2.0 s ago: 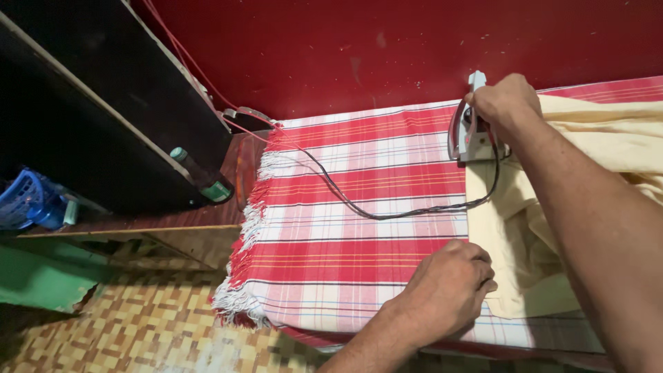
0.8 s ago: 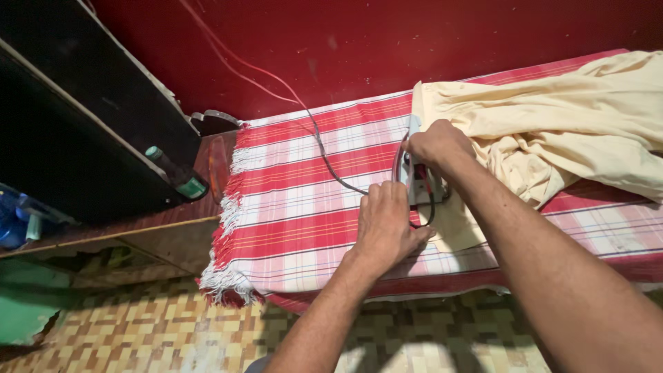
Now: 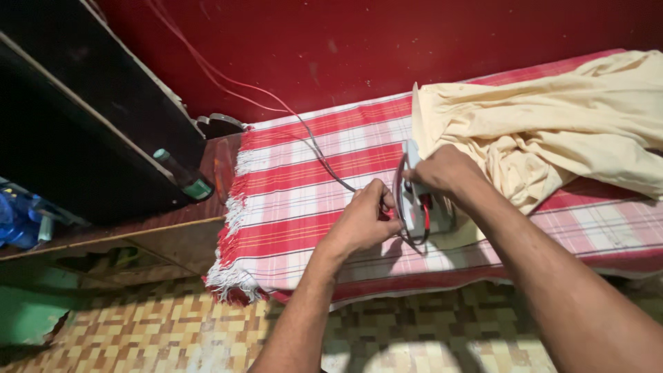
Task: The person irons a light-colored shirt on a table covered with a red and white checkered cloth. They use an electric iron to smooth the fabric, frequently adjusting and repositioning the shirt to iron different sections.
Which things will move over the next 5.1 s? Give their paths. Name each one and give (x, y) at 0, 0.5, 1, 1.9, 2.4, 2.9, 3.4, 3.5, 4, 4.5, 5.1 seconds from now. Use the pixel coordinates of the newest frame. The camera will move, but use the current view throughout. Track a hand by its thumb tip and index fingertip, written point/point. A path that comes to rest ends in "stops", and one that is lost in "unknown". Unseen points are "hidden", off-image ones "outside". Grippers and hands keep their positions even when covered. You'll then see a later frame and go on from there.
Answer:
silver electric iron: (417, 197) (416, 182) (405, 139) (403, 103) (390, 126) (293, 97) (279, 92) (281, 95) (277, 100) (273, 101) (271, 100)
left hand: (402, 224)/(386, 204) (395, 194)/(390, 182) (428, 209)/(418, 201) (435, 223)/(437, 209) (428, 224)/(439, 214) (433, 224)/(442, 206) (456, 233)/(457, 212) (455, 231)/(454, 209) (445, 213)/(442, 194) (451, 221)/(450, 206) (453, 227)/(450, 209)
right hand: (409, 173)/(432, 179) (408, 163)/(428, 174) (404, 122)/(420, 139) (409, 88)/(419, 95) (396, 110)/(396, 118) (314, 112)/(319, 104) (306, 132)/(314, 112) (307, 138)/(314, 120) (311, 129)/(314, 119) (303, 125)/(321, 122) (306, 122)/(323, 117)

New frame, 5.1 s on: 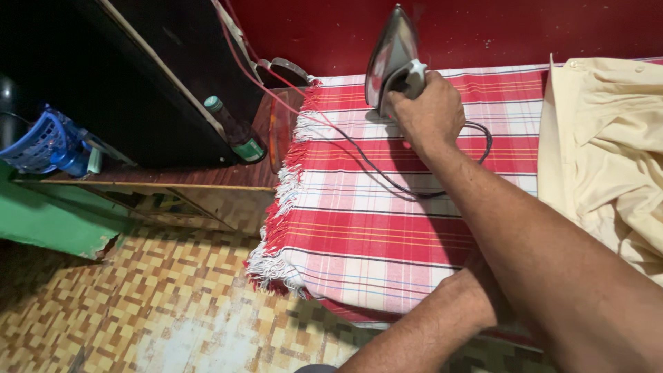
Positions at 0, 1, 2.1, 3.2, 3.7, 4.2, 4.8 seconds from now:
silver electric iron: (394, 66) (393, 70) (432, 106) stops
pale yellow shirt: (606, 155) (606, 155) outside outside outside outside outside
left hand: (572, 285)/(572, 258) (576, 280)/(573, 253) (552, 219)/(524, 196) (534, 131)/(537, 121) (552, 0)/outside (556, 39)/outside (619, 73)/(600, 17)
right hand: (392, 96)/(415, 91) (387, 104)/(423, 87) (571, 209)/(563, 190) outside outside (554, 175)/(550, 139) (540, 176)/(587, 130)

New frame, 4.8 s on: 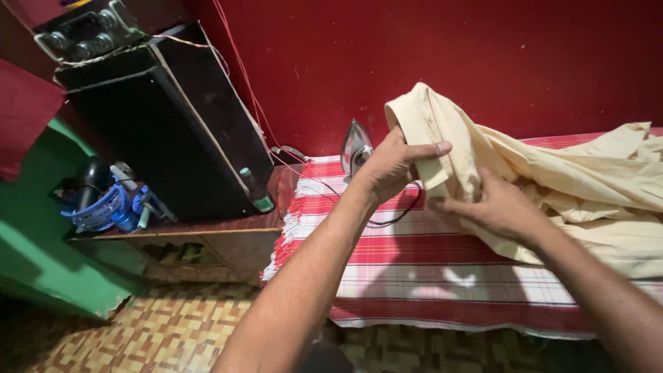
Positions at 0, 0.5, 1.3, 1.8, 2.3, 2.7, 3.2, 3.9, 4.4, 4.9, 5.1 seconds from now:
pale yellow shirt: (508, 171) (493, 96) (462, 187) (430, 174) (350, 156) (324, 148) (347, 212) (381, 220) (348, 220) (354, 232) (349, 238)
left hand: (443, 146)/(442, 125) outside (467, 138)/(456, 113) (390, 86)/(371, 64) (329, 18)/(336, 20) (336, 4)/outside (379, 141)/(374, 122) (404, 181)/(410, 187) (330, 204)/(328, 196) (439, 244)/(448, 199) (457, 253)/(455, 214)
right hand: (448, 206)/(474, 181) (539, 128)/(540, 91) (498, 144)/(492, 136) (485, 152)/(492, 119) (361, 223)/(356, 190) (282, 177)/(281, 146) (452, 177)/(467, 164) (553, 232)/(555, 196) (563, 204)/(571, 198) (533, 241)/(525, 215) (509, 246)/(492, 225)

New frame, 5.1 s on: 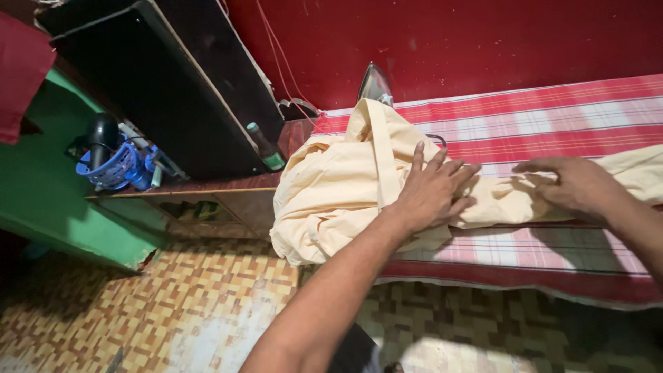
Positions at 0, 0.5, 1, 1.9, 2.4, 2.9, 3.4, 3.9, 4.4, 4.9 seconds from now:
pale yellow shirt: (363, 186) (366, 185) (367, 191) (374, 189) (368, 183) (371, 192) (380, 193) (385, 188) (379, 186) (377, 190)
left hand: (478, 202)/(479, 159) (465, 192)/(441, 158) (444, 167)/(440, 162) (411, 121)/(403, 115) (441, 217)/(457, 192) (514, 199)/(516, 181) (575, 227)/(563, 191) (568, 219)/(564, 194) (556, 209)/(564, 196) (549, 206)/(558, 197)
right hand: (539, 195)/(521, 172) (543, 200)/(544, 183) (548, 192)/(550, 181) outside outside (644, 183)/outside outside (662, 194)/outside outside outside

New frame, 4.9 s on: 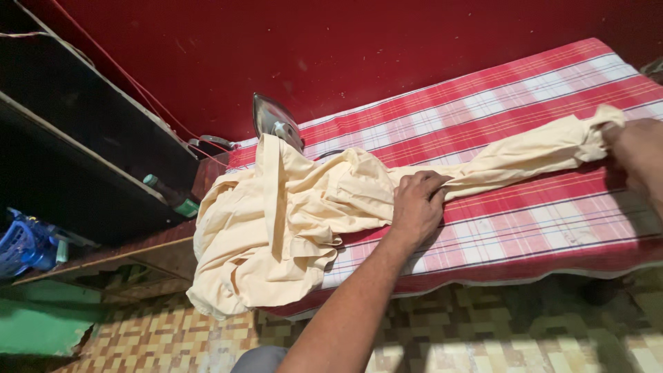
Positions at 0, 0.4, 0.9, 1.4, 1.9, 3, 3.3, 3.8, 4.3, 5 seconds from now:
pale yellow shirt: (295, 212) (298, 210) (293, 211) (294, 211) (299, 208) (300, 205) (296, 208) (281, 210) (280, 207) (280, 203)
left hand: (443, 190)/(448, 179) (445, 190)/(453, 177) (448, 193)/(457, 177) (450, 190)/(457, 177) (452, 191)/(460, 177) (457, 192)/(453, 168) (406, 175)/(405, 152) (349, 152)/(344, 149) (336, 127)/(334, 131) (360, 151)/(348, 138)
right hand: (597, 134)/(604, 137) (621, 141)/(632, 138) (591, 135)/(605, 124) (630, 135)/(646, 119) (616, 138)/(622, 136) outside (512, 160)/(515, 143) (482, 147)/(488, 146) (507, 114)/(516, 113) (477, 136)/(493, 120)

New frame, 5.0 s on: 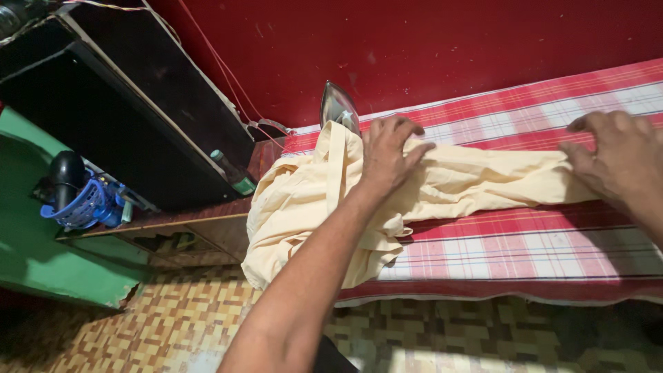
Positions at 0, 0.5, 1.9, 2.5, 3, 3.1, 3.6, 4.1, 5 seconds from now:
pale yellow shirt: (337, 192) (334, 197) (352, 198) (354, 198) (348, 194) (340, 197) (343, 200) (346, 209) (367, 211)
left hand: (431, 151)/(420, 137) (420, 157)/(416, 153) (410, 107)/(406, 99) (390, 131)/(382, 116) (388, 139)/(390, 109) (415, 179)/(423, 156) (418, 226)/(411, 211) (502, 193)/(488, 184) (530, 178)/(527, 172)
right hand: (558, 153)/(579, 137) (546, 176)/(560, 171) (552, 145)/(579, 127) (563, 97)/(564, 107) (597, 109)/(601, 107) (577, 143)/(571, 145) (586, 175)/(590, 163) (582, 167)/(583, 156) outside

